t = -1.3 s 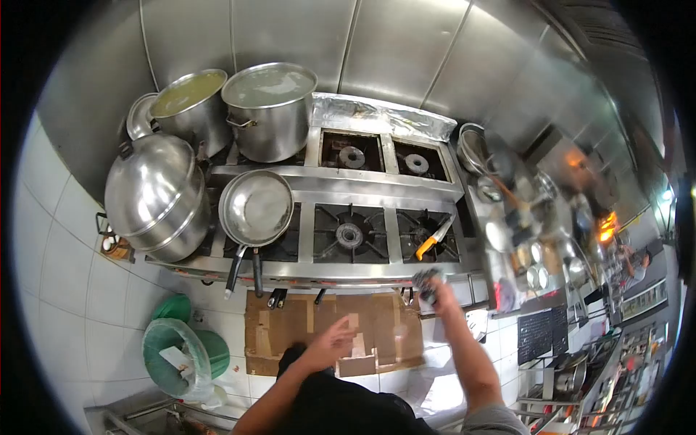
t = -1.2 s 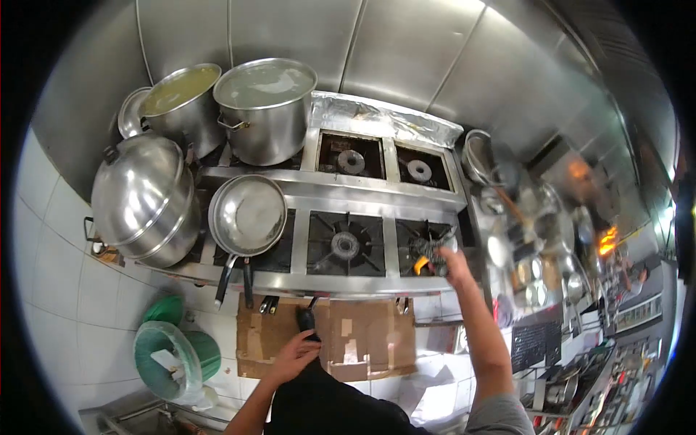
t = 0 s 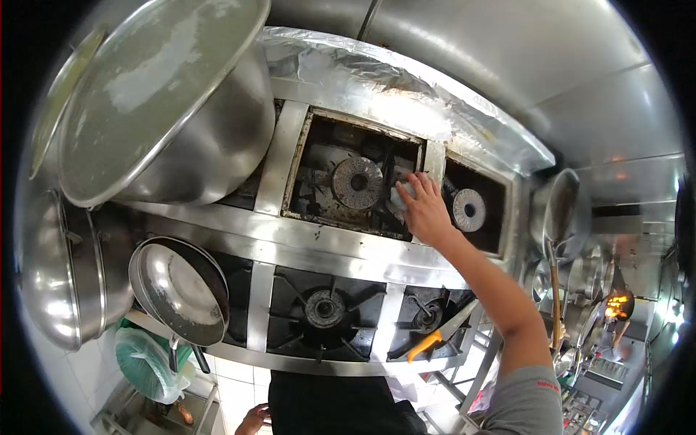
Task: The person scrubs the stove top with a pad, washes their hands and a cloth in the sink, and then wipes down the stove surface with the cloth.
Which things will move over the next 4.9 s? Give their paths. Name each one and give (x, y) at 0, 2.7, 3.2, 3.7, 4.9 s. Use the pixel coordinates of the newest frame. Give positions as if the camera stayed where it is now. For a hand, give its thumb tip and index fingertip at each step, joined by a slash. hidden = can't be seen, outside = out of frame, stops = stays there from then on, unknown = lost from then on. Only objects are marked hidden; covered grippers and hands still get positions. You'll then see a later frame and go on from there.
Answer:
gray scouring pad: (401, 196) hidden hidden (306, 115) (344, 222)

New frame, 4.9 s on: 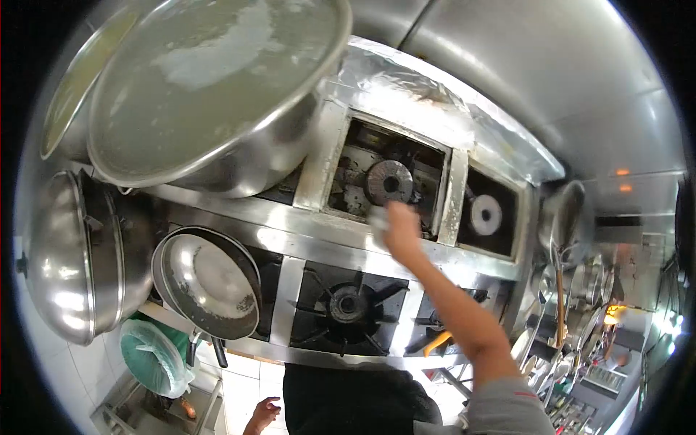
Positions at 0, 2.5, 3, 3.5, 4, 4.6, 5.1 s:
gray scouring pad: (378, 222) hidden hidden (510, 251) (500, 246) (459, 237) (467, 236)

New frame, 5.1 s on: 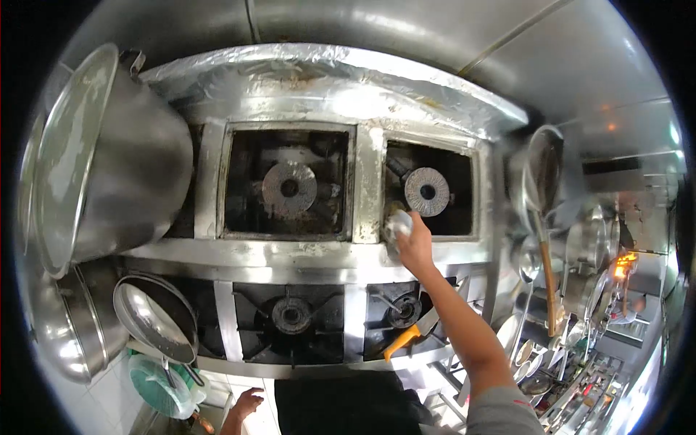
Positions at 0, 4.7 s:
gray scouring pad: (397, 226) (476, 166)
right hand: (397, 231)/(404, 220) (475, 187)/(481, 175)

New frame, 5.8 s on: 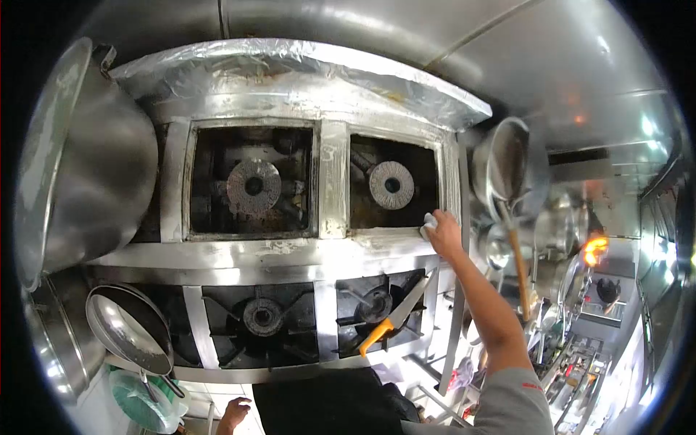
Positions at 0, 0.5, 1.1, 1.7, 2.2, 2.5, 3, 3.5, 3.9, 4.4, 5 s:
gray scouring pad: (428, 225) (324, 151) (344, 151) (228, 207) (227, 222) (229, 216) hidden hidden hidden (170, 404) outside
left hand: (245, 410)/(249, 404) (242, 405)/(245, 399) (249, 416)/(250, 411) (235, 427)/(236, 423) outside/(261, 432) (263, 430)/(263, 425) unknown
right hand: (419, 226)/(426, 213) (320, 159)/(327, 145) (322, 165)/(330, 149) (181, 245)/(176, 225) (182, 246)/(164, 233) (186, 242)/(162, 232) unknown

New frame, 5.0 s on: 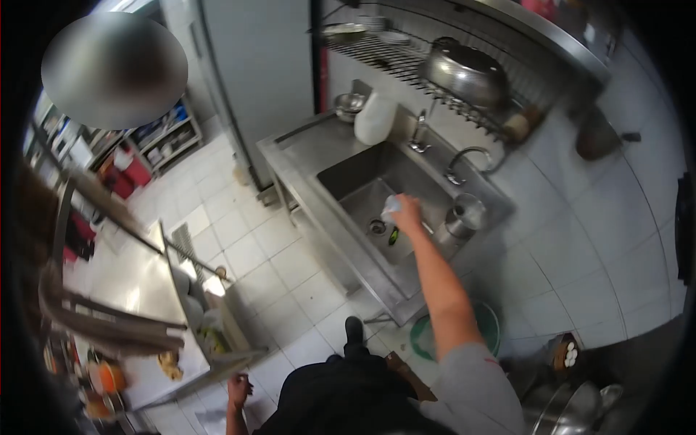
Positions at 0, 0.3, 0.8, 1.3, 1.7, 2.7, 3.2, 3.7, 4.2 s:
gray scouring pad: (391, 207) (381, 243) (381, 243) (381, 243) hidden hidden hidden hidden hidden
left hand: (245, 376)/(247, 377) (260, 335)/(263, 335) (386, 219)/(390, 226) (469, 153)/(479, 165) (445, 162)/(444, 170) (433, 268)/(428, 260) (406, 385)/(412, 383) outside unknown
right hand: (392, 216)/(397, 201) (438, 191)/(447, 178) (476, 187)/(470, 187) (457, 182)/(455, 184) (427, 180)/(421, 180) (414, 344)/(420, 347) (327, 420)/(324, 422) (237, 324)/(231, 320) (77, 104)/(78, 109)

